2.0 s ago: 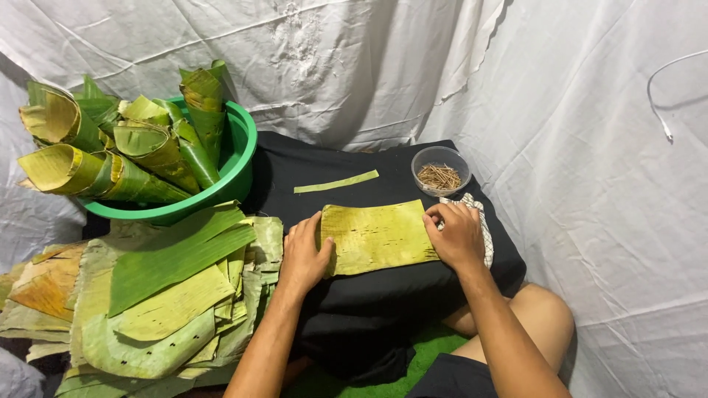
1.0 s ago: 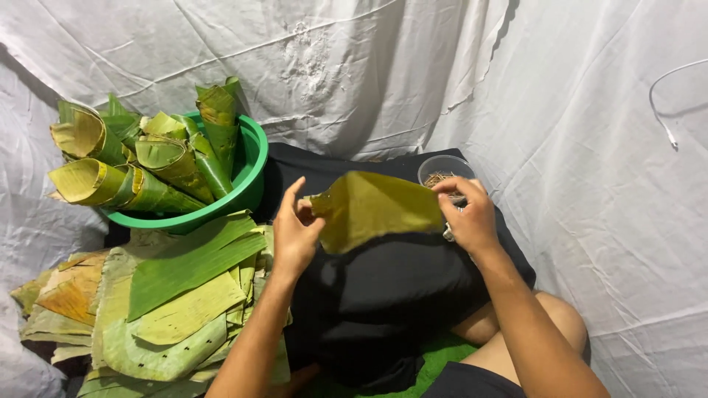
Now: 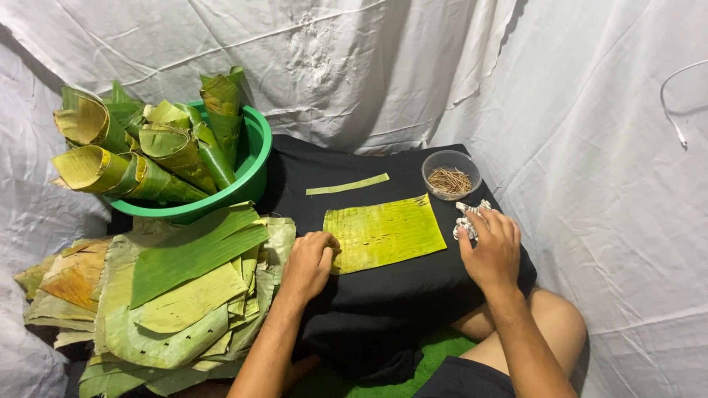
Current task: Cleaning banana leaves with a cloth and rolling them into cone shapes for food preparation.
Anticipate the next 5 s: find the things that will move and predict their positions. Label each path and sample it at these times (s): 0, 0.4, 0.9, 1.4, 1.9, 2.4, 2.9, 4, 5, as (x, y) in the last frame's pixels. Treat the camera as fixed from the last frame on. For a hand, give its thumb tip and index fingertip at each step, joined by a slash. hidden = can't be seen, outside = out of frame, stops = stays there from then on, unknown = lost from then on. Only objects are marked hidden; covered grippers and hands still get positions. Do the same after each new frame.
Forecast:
white checkered cloth: (470, 222) (487, 223) (306, 210) (331, 217) (390, 206) (386, 204) (310, 232) (415, 218) (371, 239)
left hand: (326, 250)/(338, 254) (328, 252)/(332, 236) (325, 251)/(326, 233) (329, 251)/(326, 231) (328, 251)/(328, 231) (324, 251)/(323, 229) stops
right hand: (461, 229)/(468, 214) (506, 228)/(503, 213) (356, 222)/(339, 203) (361, 234)/(346, 215) (417, 225)/(403, 204) (414, 211)/(403, 195) (343, 255)/(326, 229) (444, 228)/(430, 208) (397, 257)/(380, 232)

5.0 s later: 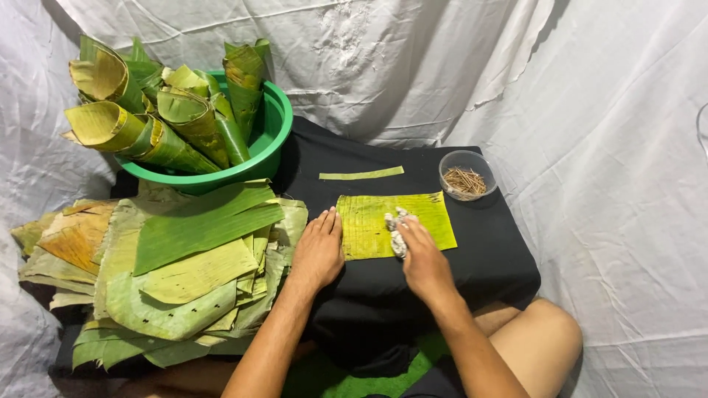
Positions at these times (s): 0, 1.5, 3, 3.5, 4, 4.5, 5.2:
yellow-green rectangular banana leaf piece: (386, 226) (386, 226) (386, 226) (397, 224) (400, 187) (415, 189) (397, 198)
white checkered cloth: (397, 231) (350, 252) (484, 222) (515, 229) stops
left hand: (336, 245)/(338, 216) (334, 245)/(338, 214) (344, 235)/(348, 205) (358, 205)/(357, 191) (353, 169)/(354, 165) (362, 230)/(354, 199) (379, 210)/(371, 211)
right hand: (412, 253)/(398, 226) (368, 267)/(349, 246) (483, 218)/(479, 211) (438, 206)/(440, 194) (445, 167)/(444, 158) (422, 243)/(415, 237) (417, 232)/(409, 229)

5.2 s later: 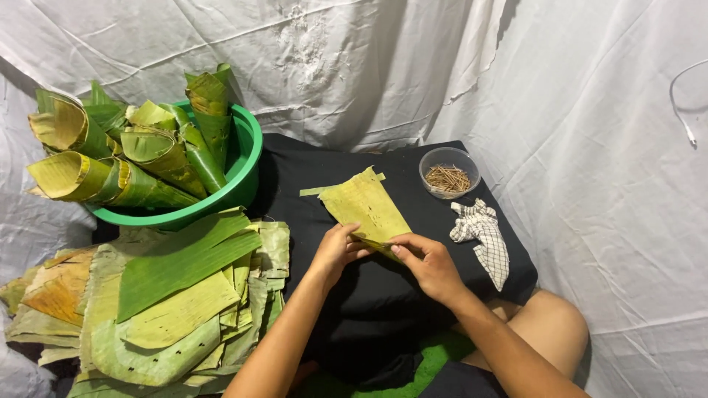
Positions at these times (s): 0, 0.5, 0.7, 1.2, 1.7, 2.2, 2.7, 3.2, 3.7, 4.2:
yellow-green rectangular banana leaf piece: (367, 213) (370, 227) (367, 225) (366, 224) (370, 223) (360, 217) (364, 217) (371, 218) (375, 222) (370, 228)
left hand: (358, 223)/(352, 224) (361, 241)/(359, 225) (352, 240)/(354, 227) (354, 244)/(356, 230) (357, 243)/(355, 232) (353, 240)/(353, 235) (370, 241)/(365, 237) (377, 253)/(366, 242) (320, 228)/(346, 219) (358, 228)/(342, 226)
right hand: (394, 245)/(386, 242) (395, 237)/(389, 230) (400, 239)/(386, 235) (397, 242)/(394, 235) (398, 237)/(401, 235) (407, 221)/(398, 214) (370, 227)/(380, 206) (375, 224)/(400, 207) (386, 227)/(403, 203) (378, 235)/(394, 203)

